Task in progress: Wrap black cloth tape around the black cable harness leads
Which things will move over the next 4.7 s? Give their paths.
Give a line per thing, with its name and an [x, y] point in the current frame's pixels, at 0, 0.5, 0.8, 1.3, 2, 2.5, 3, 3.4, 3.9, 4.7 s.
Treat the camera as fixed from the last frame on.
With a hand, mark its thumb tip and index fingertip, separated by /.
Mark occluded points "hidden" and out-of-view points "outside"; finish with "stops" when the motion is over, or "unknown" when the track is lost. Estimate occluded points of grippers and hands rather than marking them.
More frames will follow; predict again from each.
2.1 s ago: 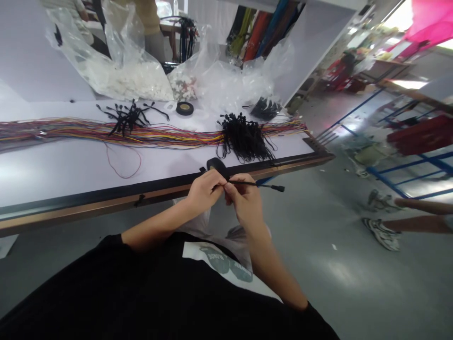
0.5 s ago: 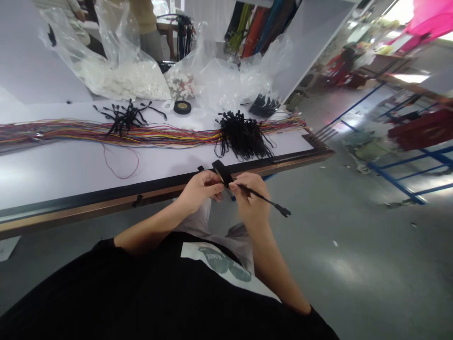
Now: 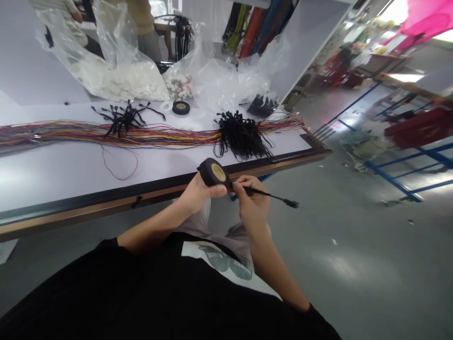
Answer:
black cloth tape roll: [214, 174] [227, 187] [224, 171] [217, 193] [230, 190] [231, 188] [229, 187] [225, 187] [224, 185] [224, 196]
black cable lead with connector: [260, 193] [261, 189] [260, 193] [269, 192] [262, 199] [235, 179] [252, 180] [223, 173] [216, 160] [212, 177]
left hand: [227, 187]/[223, 176] [229, 192]/[223, 188] [228, 186]/[223, 182] [234, 217]/[228, 187] [222, 189]/[222, 191] [223, 191]/[220, 193] [221, 180]/[215, 182] [216, 175]/[217, 176] [216, 182]/[220, 180] [218, 198]/[213, 201]
right hand: [235, 182]/[236, 190] [236, 182]/[239, 191] [233, 181]/[236, 186] [237, 180]/[239, 188] [230, 188]/[231, 183] [228, 190]/[222, 179] [226, 189]/[220, 174] [219, 188]/[220, 171] [221, 186]/[216, 173] [220, 197]/[217, 191]

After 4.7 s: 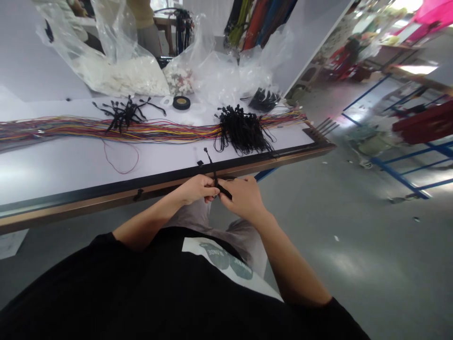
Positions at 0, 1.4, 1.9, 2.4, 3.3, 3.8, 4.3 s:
black cloth tape roll: [224, 190] [243, 173] [235, 154] [235, 145] [235, 152] [229, 155] [239, 156]
black cable lead with connector: [213, 171] [254, 167] [131, 96] hidden hidden hidden hidden
black cable lead with connector: hidden hidden hidden [208, 137] [206, 131] [199, 136] [187, 138]
left hand: [219, 191]/[214, 195] [220, 178]/[215, 183] [127, 122]/[121, 118] unknown
right hand: [220, 191]/[218, 185] [227, 167]/[229, 169] [229, 150]/[229, 150] [227, 145]/[226, 146] [232, 150]/[229, 151] [224, 154]/[224, 154] [228, 156]/[227, 158]

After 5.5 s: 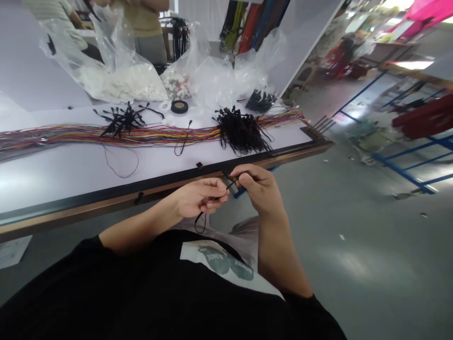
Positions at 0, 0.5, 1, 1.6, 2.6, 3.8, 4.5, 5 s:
black cloth tape roll: [246, 178] [237, 185] [241, 189] [237, 190] [241, 190] [233, 193] [229, 169] [239, 193]
black cable lead with connector: [221, 194] [228, 180] [229, 183] [228, 183] [230, 182] [229, 180] [234, 195] [233, 188]
left hand: [230, 192]/[219, 192] [230, 183]/[230, 180] [230, 185]/[231, 187] [229, 185]/[225, 191] [232, 186]/[230, 187] [231, 182]/[228, 183] [237, 193]/[234, 193] [230, 190]/[230, 188]
right hand: [239, 174]/[230, 174] [238, 189]/[239, 170] [234, 188]/[237, 176] [232, 190]/[228, 180] [234, 187]/[233, 180] [233, 192]/[230, 184] [235, 198]/[233, 189] [239, 186]/[237, 189]

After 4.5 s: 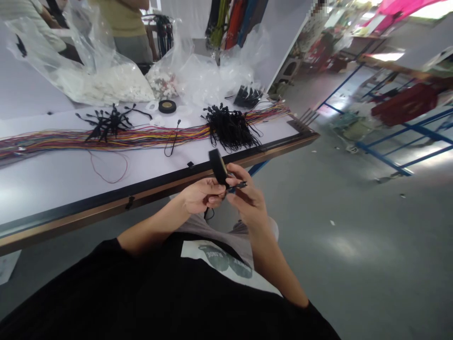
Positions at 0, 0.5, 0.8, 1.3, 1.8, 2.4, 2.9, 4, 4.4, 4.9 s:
black cloth tape roll: [218, 166] [230, 189] [226, 164] [210, 191] [216, 166] [210, 169] [223, 171] [226, 180] [212, 168] [228, 179]
black cable lead with connector: [224, 192] [224, 185] [230, 181] [236, 181] [229, 182] [242, 179] [239, 182] [240, 182] [240, 187] [252, 188]
left hand: [227, 190]/[224, 190] [221, 187]/[221, 185] [222, 185]/[219, 176] [220, 218]/[218, 185] [218, 184]/[218, 187] [218, 181]/[221, 175] [224, 182]/[224, 186] [222, 184]/[225, 186] [224, 171]/[222, 179] [229, 196]/[227, 184]
right hand: [226, 194]/[223, 186] [229, 182]/[228, 185] [232, 180]/[231, 181] [232, 179]/[233, 185] [224, 180]/[223, 182] [237, 173]/[240, 181] [230, 176]/[230, 181] [231, 178]/[233, 180] [228, 182]/[230, 187] [238, 182]/[241, 190]

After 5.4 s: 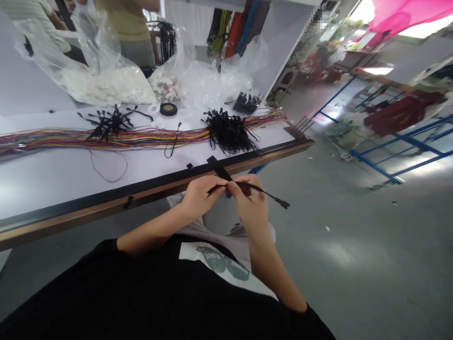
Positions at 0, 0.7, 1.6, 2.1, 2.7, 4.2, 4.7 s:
black cloth tape roll: [219, 169] [230, 207] [209, 172] [224, 191] [228, 192] [223, 205] [219, 179]
black cable lead with connector: [251, 186] [259, 187] [251, 189] [258, 187] [264, 188] [264, 184] [257, 190]
left hand: [223, 188]/[226, 188] [225, 239]/[232, 198] [218, 165]/[217, 177] [224, 216]/[220, 193] [222, 191]/[217, 182] [228, 194]/[220, 189] [217, 189]/[214, 193]
right hand: [230, 182]/[232, 184] [235, 183]/[239, 191] [223, 182]/[225, 187] [229, 182]/[233, 189] [237, 179]/[238, 189] [228, 185]/[233, 193] [229, 182]/[231, 190]

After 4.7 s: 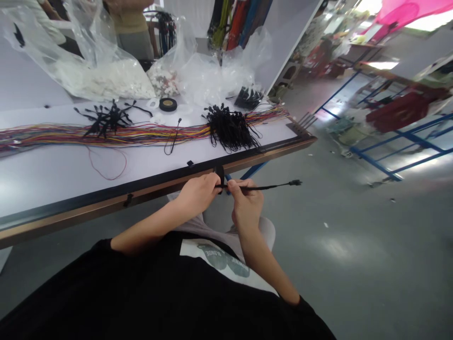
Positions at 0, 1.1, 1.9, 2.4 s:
black cloth tape roll: [219, 177] [221, 193] [219, 190] [218, 189]
black cable lead with connector: [259, 188] [252, 180] [210, 171] [198, 182]
left hand: [218, 187]/[215, 190] [216, 190]/[216, 186] [213, 189]/[211, 194] [204, 199]/[202, 206]
right hand: [230, 180]/[232, 188] [221, 180]/[226, 192] [215, 189]/[211, 188] [211, 200]/[206, 189]

